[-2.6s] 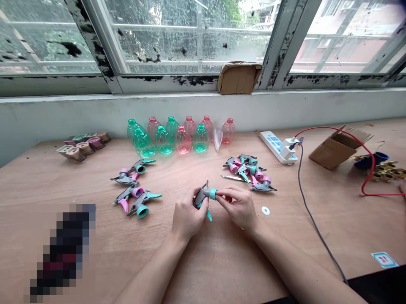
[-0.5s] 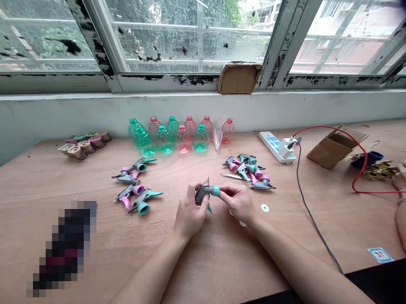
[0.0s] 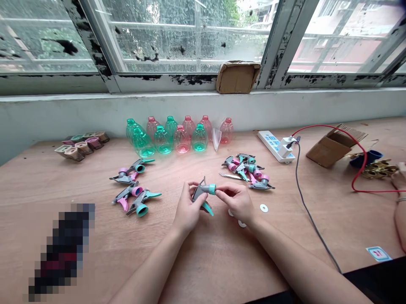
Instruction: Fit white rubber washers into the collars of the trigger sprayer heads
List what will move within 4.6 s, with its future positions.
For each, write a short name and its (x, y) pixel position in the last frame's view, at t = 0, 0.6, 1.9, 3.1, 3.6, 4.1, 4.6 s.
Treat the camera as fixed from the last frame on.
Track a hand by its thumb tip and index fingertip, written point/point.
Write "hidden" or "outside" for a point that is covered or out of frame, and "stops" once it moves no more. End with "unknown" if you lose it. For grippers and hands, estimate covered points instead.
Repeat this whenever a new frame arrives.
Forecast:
teal and gray trigger sprayer head: (203, 190) (220, 177) (239, 176) stops
teal and gray trigger sprayer head: (141, 201) (141, 201) (143, 206) (177, 214) (177, 214) (178, 214) (176, 217)
white rubber washer: (231, 213) (231, 213) (231, 213) (215, 205) (216, 207) stops
white rubber washer: hidden (244, 212) (244, 212) hidden (223, 216) (224, 217) (226, 218)
white rubber washer: (263, 208) hidden (249, 213) hidden hidden hidden (231, 210)
left hand: (206, 193)/(199, 187) (199, 188)/(197, 185) (183, 185)/(180, 188) (181, 189)/(176, 189) stops
right hand: (215, 192)/(213, 193) (227, 180)/(227, 173) (247, 206)/(244, 201) (207, 206)/(206, 208) (211, 206)/(211, 208) (212, 204)/(214, 206) (215, 161)/(207, 149)

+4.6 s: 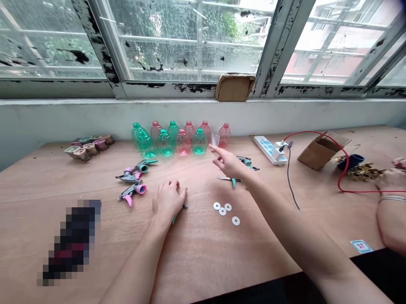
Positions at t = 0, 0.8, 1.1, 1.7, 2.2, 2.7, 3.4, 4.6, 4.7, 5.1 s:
teal and gray trigger sprayer head: (178, 212) (190, 198) (188, 189) (191, 185) (186, 186) (187, 190) (202, 203) (205, 206) stops
white rubber washer: (217, 206) (218, 207) (218, 202) (219, 191) (219, 183) (219, 185) (207, 199) hidden hidden hidden
left hand: (184, 187)/(180, 187) (193, 204)/(195, 190) (192, 193)/(197, 188) (184, 177)/(187, 174) (184, 176)/(183, 175) (184, 174)/(189, 174) (203, 184)/(204, 198) (208, 188)/(207, 201) stops
right hand: (214, 162)/(208, 151) (221, 210)/(217, 206) (213, 200)/(212, 199) (214, 189)/(213, 188) (219, 185)/(217, 184) (218, 186)/(217, 185) (208, 197)/(208, 197) (207, 202)/(203, 198) stops

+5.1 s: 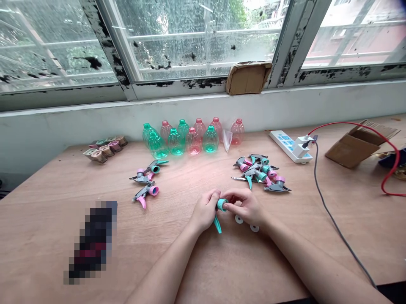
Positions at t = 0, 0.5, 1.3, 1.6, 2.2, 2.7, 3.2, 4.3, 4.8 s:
teal and gray trigger sprayer head: (250, 176) (250, 176) (250, 176) (250, 176) (250, 176) (250, 176) (250, 176) (248, 181) (249, 186)
teal and gray trigger sprayer head: (219, 209) (221, 210) (220, 201) (221, 200) (222, 204) (242, 172) stops
left hand: (221, 190)/(220, 203) (224, 192)/(221, 205) (215, 185)/(217, 198) (215, 188)/(215, 199) (216, 188)/(217, 195) (214, 186)/(214, 185) (218, 189)/(217, 188) (236, 224)/(240, 220) (236, 224)/(240, 219)
right hand: (222, 206)/(218, 200) (223, 207)/(224, 205) (224, 198)/(220, 200) (224, 199)/(221, 200) (224, 205)/(223, 187) (246, 173)/(247, 168) (262, 162)/(271, 156) (247, 181)/(247, 184) (239, 182)/(237, 181)

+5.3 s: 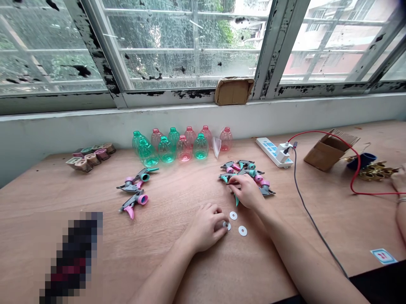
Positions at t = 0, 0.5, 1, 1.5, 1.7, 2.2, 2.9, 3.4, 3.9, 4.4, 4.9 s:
teal and gray trigger sprayer head: (237, 198) (241, 186) stops
pink and gray trigger sprayer head: (132, 203) (132, 203) (132, 203) (132, 203) (132, 203) (175, 202) (197, 205) (214, 205) stops
white rubber washer: (227, 225) (227, 225) (227, 225) (227, 225) (224, 224) (226, 222) (220, 205) stops
metal tweezers: hidden hidden (229, 190) hidden hidden hidden hidden (256, 206) stops
left hand: (226, 230)/(230, 225) (227, 231)/(230, 224) (227, 229)/(231, 223) (214, 210)/(217, 207) (181, 192)/(171, 181) (206, 204)/(203, 190) (205, 204)/(200, 202) (217, 207)/(217, 200) stops
right hand: (231, 185)/(229, 186) (234, 187)/(233, 186) (230, 192)/(226, 192) (226, 209)/(225, 209) (228, 228)/(224, 223) (229, 225)/(226, 222) (218, 207)/(222, 208) (218, 203)/(219, 203) (216, 202)/(220, 203) (215, 203)/(217, 203) (215, 204)/(217, 204)

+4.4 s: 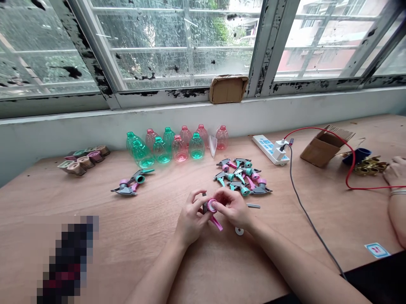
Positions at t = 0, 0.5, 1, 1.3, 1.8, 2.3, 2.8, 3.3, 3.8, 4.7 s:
pink and gray trigger sprayer head: (211, 208) (211, 209) (209, 205) (208, 205) (208, 204) (247, 176) (242, 177) stops
pink and gray trigger sprayer head: (124, 189) (124, 189) (124, 189) (124, 189) (124, 189) (124, 189) (148, 191) (144, 194) (187, 198) (215, 211)
white rubber washer: (230, 216) (230, 216) (230, 216) (230, 216) (230, 216) (230, 216) (230, 216) (231, 219) (217, 202) hidden
left hand: (212, 209)/(214, 200) (211, 208)/(214, 200) (210, 206)/(211, 196) (210, 206)/(211, 197) (209, 209)/(208, 192) (161, 189)/(144, 182) (160, 193)/(154, 192) (150, 191)/(136, 185) (187, 200)/(186, 184) (210, 216)/(218, 193)
right hand: (212, 204)/(213, 203) (211, 205)/(213, 205) (213, 203)/(208, 202) (212, 203)/(208, 203) (211, 211)/(206, 197) (244, 172)/(249, 162) (237, 220)/(237, 220) (234, 224)/(235, 222) (214, 207)/(217, 205) (212, 203)/(213, 199)

